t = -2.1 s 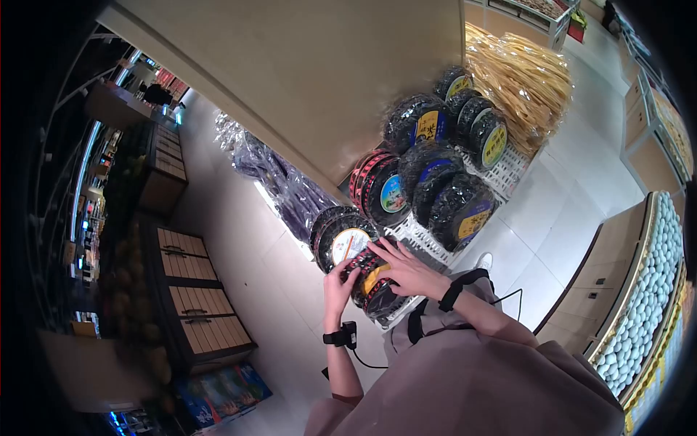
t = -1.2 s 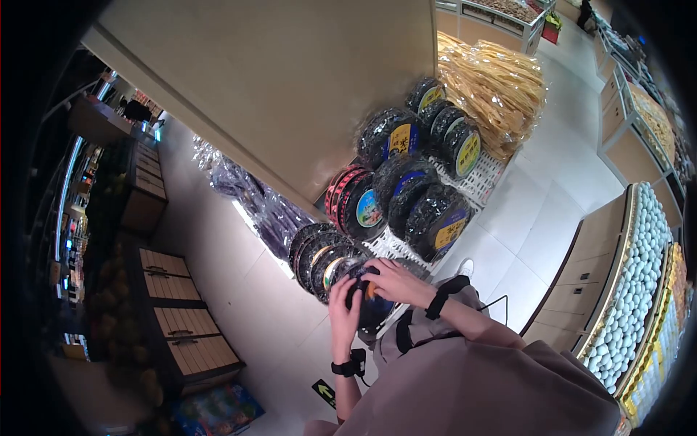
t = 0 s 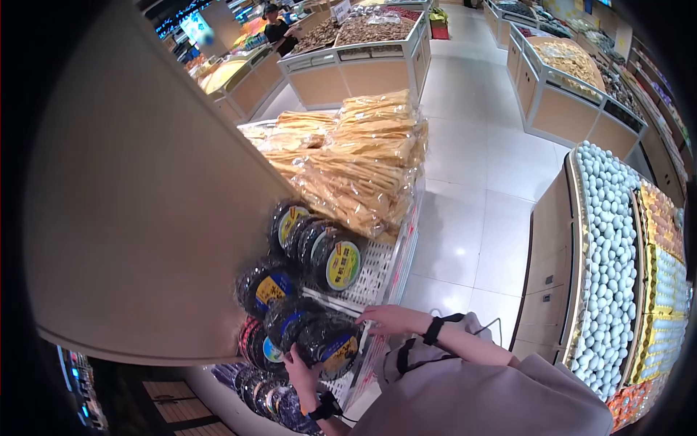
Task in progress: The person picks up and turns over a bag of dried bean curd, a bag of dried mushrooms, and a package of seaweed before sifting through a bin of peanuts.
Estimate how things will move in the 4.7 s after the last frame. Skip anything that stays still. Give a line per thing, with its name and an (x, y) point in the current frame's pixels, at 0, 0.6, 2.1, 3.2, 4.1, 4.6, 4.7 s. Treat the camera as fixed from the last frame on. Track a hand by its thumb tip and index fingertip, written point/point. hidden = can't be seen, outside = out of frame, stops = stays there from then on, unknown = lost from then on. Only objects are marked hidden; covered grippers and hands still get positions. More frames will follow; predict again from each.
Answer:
clear bag of dried bean curd sticks: (346, 197) (346, 197) (346, 197) (394, 135) (398, 111) (393, 121) (396, 124)
left hand: (319, 368)/(295, 344) (338, 266)/(324, 242) (380, 168)/(354, 173) (433, 96)/(420, 95) (373, 73)/(371, 71) (369, 83)/(360, 88) (377, 86)/(366, 92)
right hand: (370, 333)/(358, 323) (426, 268)/(421, 255) (412, 149)/(409, 150) (465, 112)/(455, 104) (439, 61)/(435, 68) (412, 61)/(410, 68) (406, 62)/(404, 69)

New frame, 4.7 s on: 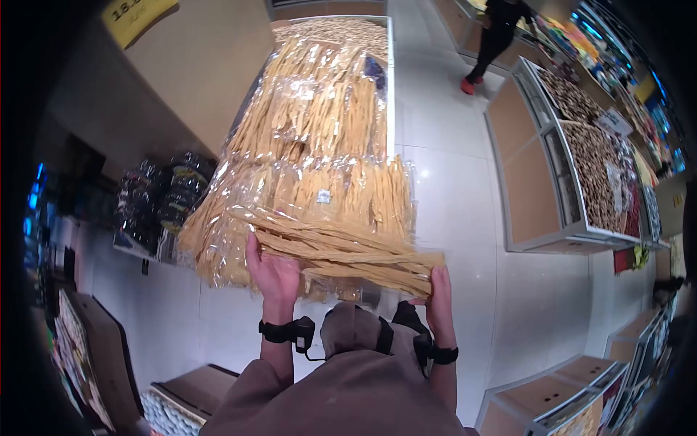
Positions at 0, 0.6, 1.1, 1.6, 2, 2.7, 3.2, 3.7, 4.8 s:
clear bag of dried bean curd sticks: (343, 254) (292, 299) (247, 292) (231, 301) (238, 305) (241, 285) (170, 289) (136, 318) (95, 296)
left hand: (249, 237)/(265, 214) (223, 351)/(220, 330) (182, 344)/(184, 323) (174, 351)/(176, 330) (180, 352)/(186, 326) (181, 312)/(188, 293) (134, 313)/(140, 301) (125, 358)/(130, 349) (91, 337)/(95, 336)
right hand: (438, 268)/(427, 263) (377, 240)/(369, 234) (326, 237)/(321, 218) (301, 255)/(296, 233) (317, 231)/(301, 235) (311, 234)/(308, 220) (201, 239)/(208, 223) (130, 263)/(131, 257) (97, 247)/(97, 250)

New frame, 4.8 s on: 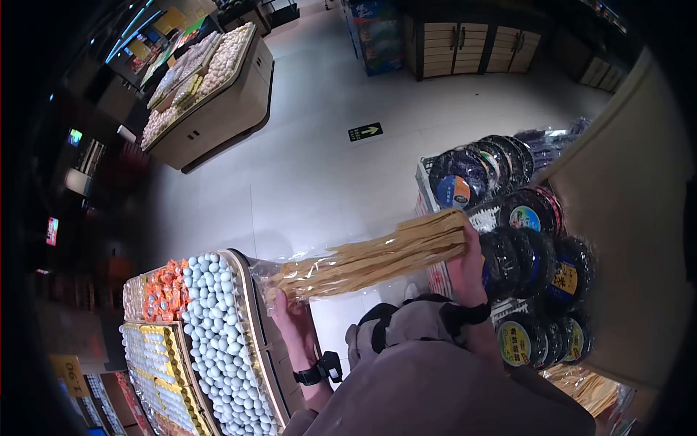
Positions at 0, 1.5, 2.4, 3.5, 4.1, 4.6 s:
clear bag of dried bean curd sticks: (368, 259) (304, 109) (393, 57) (479, 32) (506, 43) (549, 43)
left hand: (276, 293)/(279, 276) (251, 119)/(257, 120) (333, 49)/(342, 54) (449, 12)/(455, 17) (482, 23)/(486, 29) (518, 18)/(520, 23)
right hand: (470, 227)/(456, 215) (370, 88)/(372, 90) (460, 64)/(450, 64) (512, 54)/(513, 59) (534, 65)/(533, 68) (572, 64)/(572, 67)

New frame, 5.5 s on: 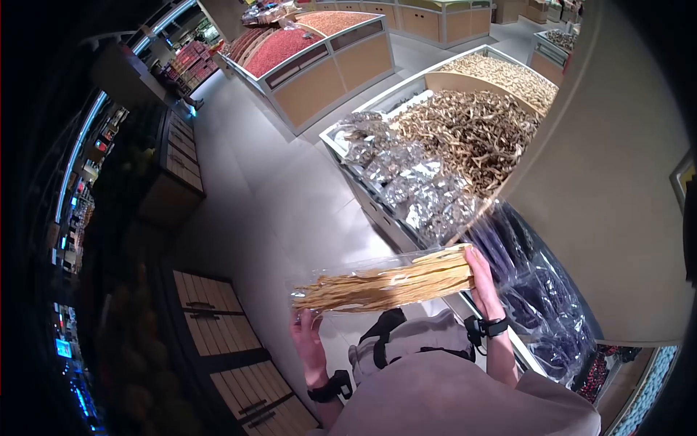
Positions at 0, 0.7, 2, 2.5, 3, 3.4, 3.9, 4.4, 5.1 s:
clear bag of dried bean curd sticks: (387, 283) (342, 234) (400, 148) (436, 146) (438, 155) stops
small dried mushroom piece: hidden hidden hidden hidden hidden hidden (377, 123) (357, 101) (360, 110)
left hand: (307, 313)/(304, 304) (257, 246)/(267, 243) (352, 107)/(356, 111) (389, 118)/(392, 118) (386, 121)/(386, 112) (374, 145)/(386, 139) (369, 127)/(378, 126) (355, 104)/(359, 100) (359, 112)/(363, 109)
right hand: (469, 250)/(460, 249) (402, 194)/(398, 196) (429, 161)/(444, 166) (449, 149)/(470, 149) (439, 171)/(458, 172) (388, 159)/(395, 153) (377, 129)/(386, 122) (355, 104)/(362, 96) (359, 113)/(364, 109)

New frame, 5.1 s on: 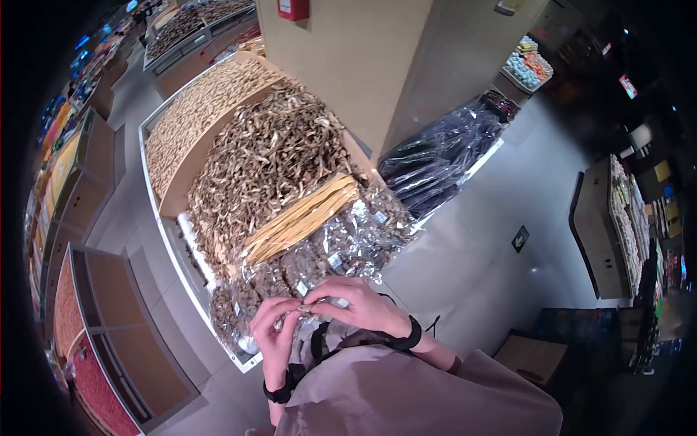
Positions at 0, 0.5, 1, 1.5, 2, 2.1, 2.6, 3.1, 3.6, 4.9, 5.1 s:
small dried mushroom piece: (304, 310) (338, 276) (429, 181) (424, 161) (423, 182) (423, 180) (353, 239) (314, 303) (278, 338) (190, 421) (172, 403)
left hand: (298, 311)/(296, 304) (335, 282)/(332, 276) (343, 276)/(338, 266) (331, 286)/(324, 277) (337, 286)/(329, 276) (337, 287)/(330, 277) (331, 292)/(318, 280) (323, 308)/(314, 304) (284, 341)/(277, 336) (193, 423)/(188, 418) (175, 406)/(172, 400)
right hand: (316, 310)/(309, 301) (347, 276)/(342, 270) (432, 184)/(435, 183) (425, 163)/(428, 160) (426, 183)/(428, 178) (426, 182)/(429, 178) (357, 241)/(354, 233) (323, 302)/(318, 298) (329, 294)/(325, 282) (225, 330)/(240, 320) (228, 329)/(238, 322)

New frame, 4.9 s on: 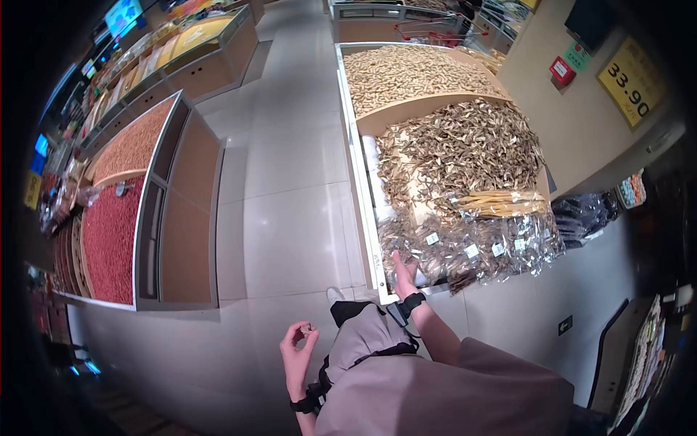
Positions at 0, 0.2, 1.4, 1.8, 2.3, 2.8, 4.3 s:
clear bag of dried mushrooms: (399, 241) (401, 238) (383, 177) (372, 165) (388, 148) (385, 143) (378, 152)
small dried mushroom piece: (310, 328) (302, 295) (265, 150) (269, 125) (297, 90) (327, 59) (404, 80)
left hand: (315, 332)/(309, 323) (306, 300)/(303, 291) (267, 144)/(271, 145) (270, 123)/(273, 123) (295, 90)/(299, 89) (324, 60)/(330, 57) (400, 78)/(405, 81)
right hand: (395, 253)/(408, 253) (398, 254)/(406, 254) (388, 202)/(385, 201) (376, 186)/(373, 183) (389, 163)/(388, 166) (391, 154)/(387, 157) (373, 160)/(360, 165)

